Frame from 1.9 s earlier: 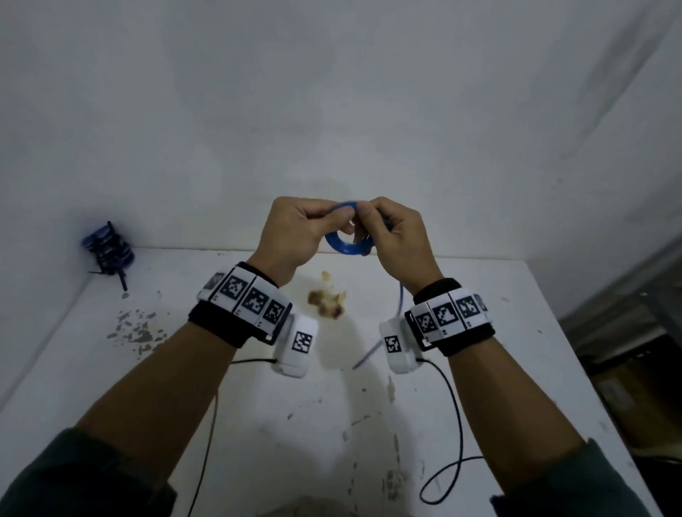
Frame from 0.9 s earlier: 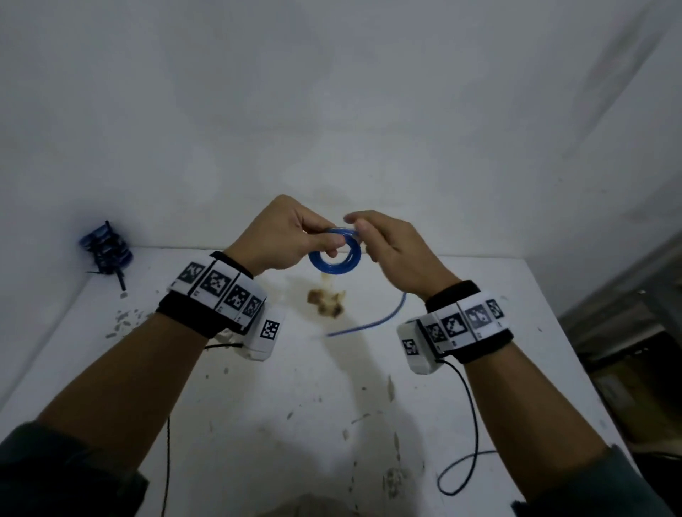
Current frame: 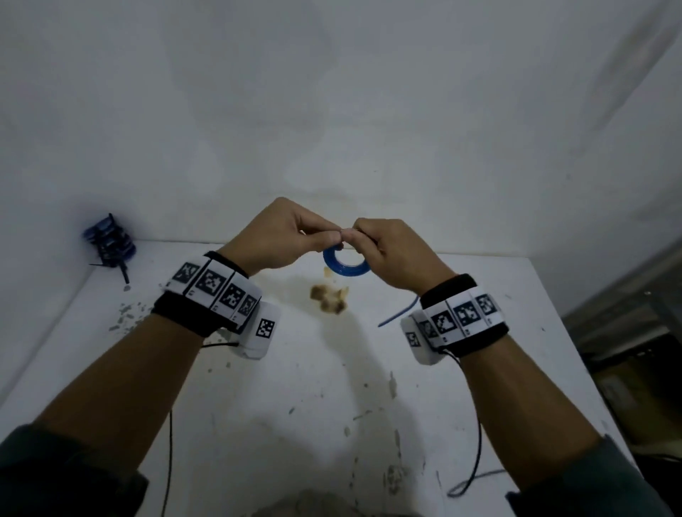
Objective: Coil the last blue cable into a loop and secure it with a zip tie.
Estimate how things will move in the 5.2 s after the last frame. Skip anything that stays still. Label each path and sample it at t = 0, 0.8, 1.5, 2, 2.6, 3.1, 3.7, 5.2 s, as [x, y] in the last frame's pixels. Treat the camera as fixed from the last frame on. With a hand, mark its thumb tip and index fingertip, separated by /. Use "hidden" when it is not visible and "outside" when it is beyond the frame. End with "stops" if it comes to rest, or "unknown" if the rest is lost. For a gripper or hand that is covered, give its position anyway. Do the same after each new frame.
blue coiled cable: [346, 257] [364, 231] [359, 220] [353, 236] [361, 233] [360, 245] [372, 234] [470, 365]
left hand: [335, 239]/[343, 233] [347, 236]/[355, 233] [343, 209]/[347, 199] [348, 225]/[349, 224] [354, 226]/[358, 229] [352, 232]/[357, 239] [356, 225]/[365, 231] [476, 340]/[492, 353]
right hand: [347, 228]/[364, 254] [385, 211]/[373, 237] [389, 202]/[365, 216] [366, 198]/[358, 221] [382, 195]/[374, 224] [370, 204]/[373, 235] [407, 224]/[381, 219] [501, 346]/[476, 358]

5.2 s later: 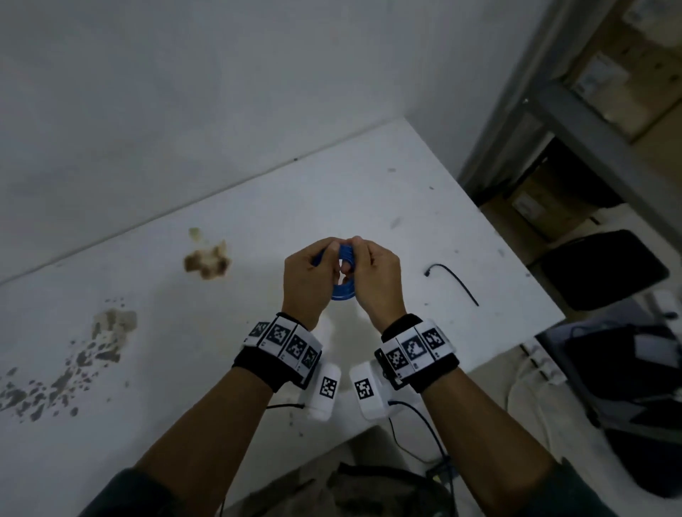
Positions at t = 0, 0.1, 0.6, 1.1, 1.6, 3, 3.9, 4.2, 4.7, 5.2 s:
blue coiled cable: [339, 273] [360, 283] [363, 296] [346, 295] [293, 311] [245, 334] [244, 336] [247, 336] [235, 346] [232, 343]
black zip tie: [455, 277] [455, 277] [441, 270] [371, 248] [301, 279] [239, 312] [240, 308] [244, 303] [245, 314] [238, 320]
left hand: [335, 246]/[352, 252] [352, 256]/[367, 261] [356, 269]/[367, 275] [338, 266]/[352, 268] [281, 281]/[296, 281] [229, 303]/[244, 309] [233, 302]/[247, 320] [236, 303]/[249, 317] [229, 317]/[235, 333] [225, 310]/[241, 318]
right hand: [362, 239]/[347, 261] [389, 244]/[375, 261] [452, 277]/[455, 281] [366, 267]/[365, 255] [294, 319]/[291, 272] [248, 298]/[252, 303] [247, 308]/[244, 307] [249, 299]/[251, 290] [247, 308]/[238, 301] [245, 320]/[248, 298]

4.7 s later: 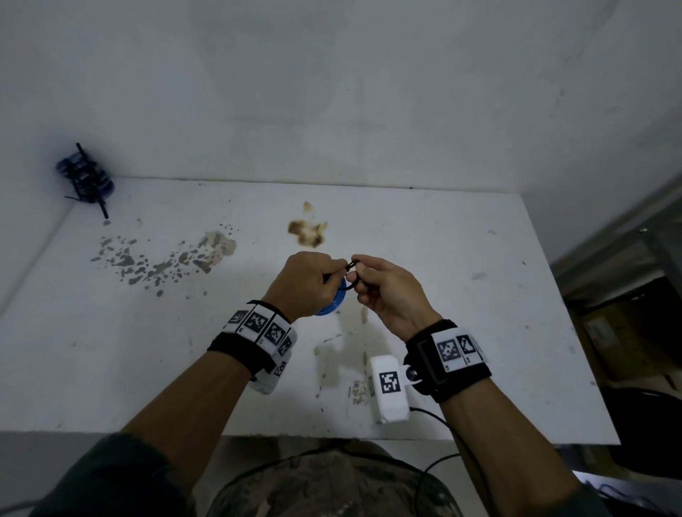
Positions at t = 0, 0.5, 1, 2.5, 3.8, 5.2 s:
blue coiled cable: [332, 294] [333, 290] [335, 308] [327, 280] [297, 274] [274, 283]
black zip tie: [352, 274] [347, 275] [353, 292] [350, 252] [324, 275] [293, 293]
left hand: [340, 270]/[337, 285] [341, 263]/[350, 275] [345, 283]/[356, 295] [319, 284]/[317, 277] [317, 263]/[314, 274] [283, 241]/[292, 252]
right hand: [356, 270]/[350, 262] [354, 277]/[360, 263] [361, 279]/[361, 280] [334, 275]/[338, 271] [330, 272]/[333, 290] [300, 294]/[312, 307]

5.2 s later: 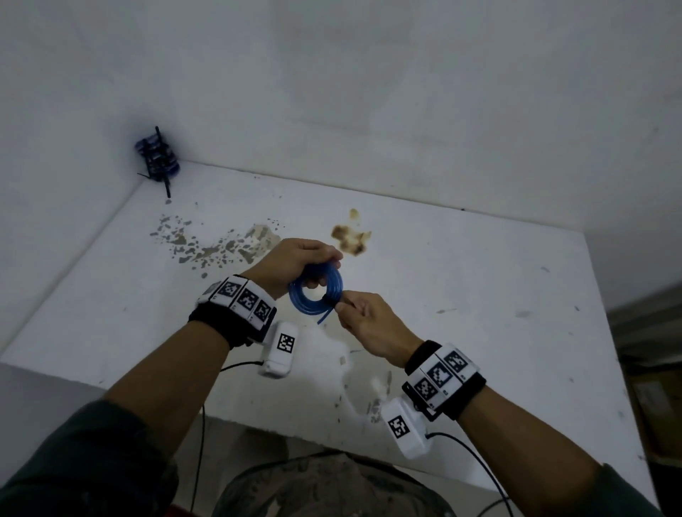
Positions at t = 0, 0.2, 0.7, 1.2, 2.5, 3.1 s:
blue coiled cable: [315, 288] [321, 273] [315, 253] [290, 252] [242, 246] [137, 140]
black zip tie: [334, 302] [332, 290] [319, 267] [305, 263] [253, 255] [158, 170]
left hand: [331, 249]/[338, 260] [307, 233]/[319, 250] [308, 272]/[303, 282] [274, 227]/[286, 250] [229, 226]/[239, 237] [108, 158]/[123, 164]
right hand: [340, 304]/[351, 320] [339, 296]/[344, 313] [323, 269]/[320, 286] [312, 261]/[301, 269] [256, 256]/[274, 271] [152, 160]/[139, 165]

